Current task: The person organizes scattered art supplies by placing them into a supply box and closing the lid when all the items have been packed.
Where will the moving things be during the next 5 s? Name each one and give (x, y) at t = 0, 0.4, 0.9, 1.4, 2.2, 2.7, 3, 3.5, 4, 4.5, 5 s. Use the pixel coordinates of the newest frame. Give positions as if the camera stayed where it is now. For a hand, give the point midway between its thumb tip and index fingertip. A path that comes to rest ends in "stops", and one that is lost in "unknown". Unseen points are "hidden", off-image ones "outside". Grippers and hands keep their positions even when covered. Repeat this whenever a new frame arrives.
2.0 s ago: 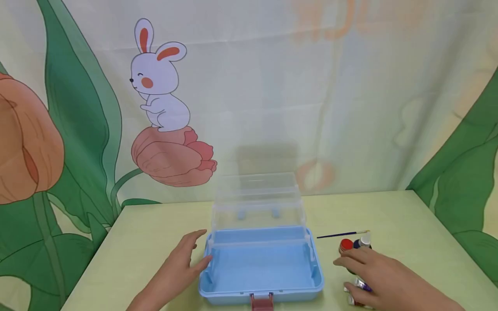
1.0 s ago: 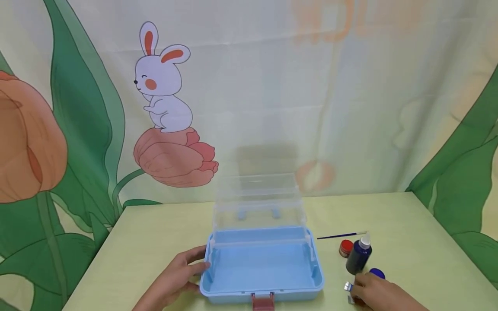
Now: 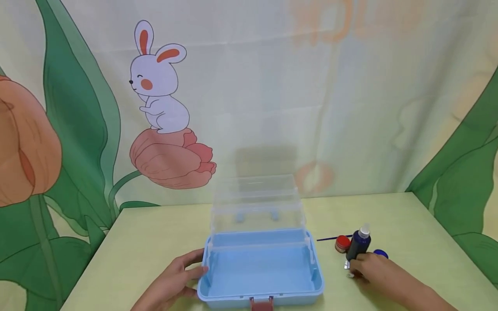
red paint tube: (355, 275) (344, 259) (318, 226) (296, 217) (271, 216) (268, 223) (267, 226) (272, 235) stops
right hand: (335, 266) (329, 251) (307, 222) (288, 211) (266, 211) (263, 217) (263, 219) (263, 218) (297, 205) (346, 205) (361, 241)

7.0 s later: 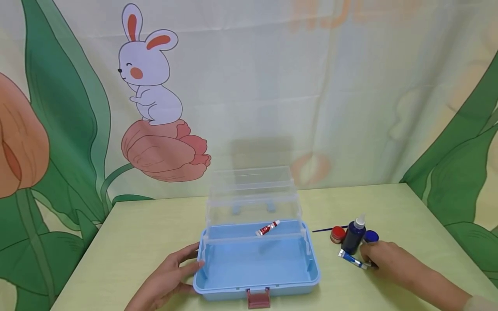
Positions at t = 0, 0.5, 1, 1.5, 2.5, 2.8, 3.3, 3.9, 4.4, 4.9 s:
purple paint tube: hidden hidden hidden (336, 243) (311, 231) (310, 230) (291, 228) (279, 216) (278, 215) (273, 210)
right hand: (349, 254) (344, 254) (334, 246) (327, 234) (301, 225) (298, 224) (287, 221) (276, 210) (273, 209) (268, 205)

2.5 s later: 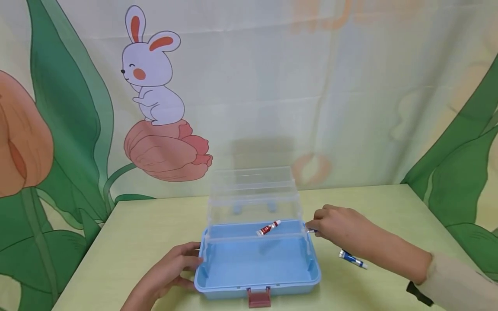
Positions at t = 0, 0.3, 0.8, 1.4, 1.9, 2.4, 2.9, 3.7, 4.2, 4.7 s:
purple paint tube: (312, 231) (311, 230) (292, 228) (280, 216) (279, 215) (274, 210) (268, 209) (270, 220) (267, 209) (267, 209)
right hand: (301, 225) (299, 224) (288, 221) (277, 209) (274, 209) (269, 205) (264, 203) (265, 203) (293, 212) (319, 243)

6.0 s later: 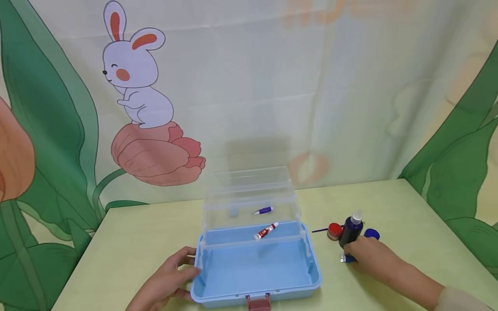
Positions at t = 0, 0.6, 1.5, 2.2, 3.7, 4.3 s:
blue paint tube: (348, 258) (346, 261) (344, 254) (338, 246) (323, 227) (314, 227)
right hand: (332, 251) (330, 253) (329, 245) (323, 236) (315, 220) (307, 219)

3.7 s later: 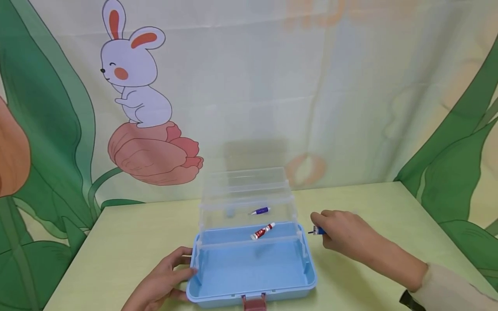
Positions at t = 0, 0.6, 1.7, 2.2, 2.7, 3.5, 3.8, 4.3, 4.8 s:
blue paint tube: (320, 231) (310, 229) (314, 228) (304, 220) (289, 214) (265, 221) (253, 208) (241, 216) (235, 217)
right hand: (311, 223) (303, 221) (306, 221) (297, 214) (286, 209) (259, 218) (249, 205) (238, 212) (233, 212)

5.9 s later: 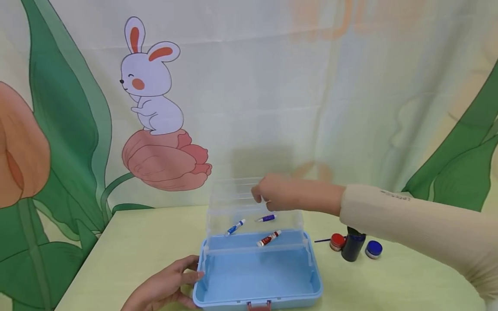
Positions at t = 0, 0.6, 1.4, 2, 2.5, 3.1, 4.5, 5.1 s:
small blue-lidded paint jar: (373, 250) (373, 250) (373, 250) (372, 250) (370, 251) (374, 246) (357, 205) (334, 196)
right hand: (257, 201) (326, 193) (353, 230) unknown

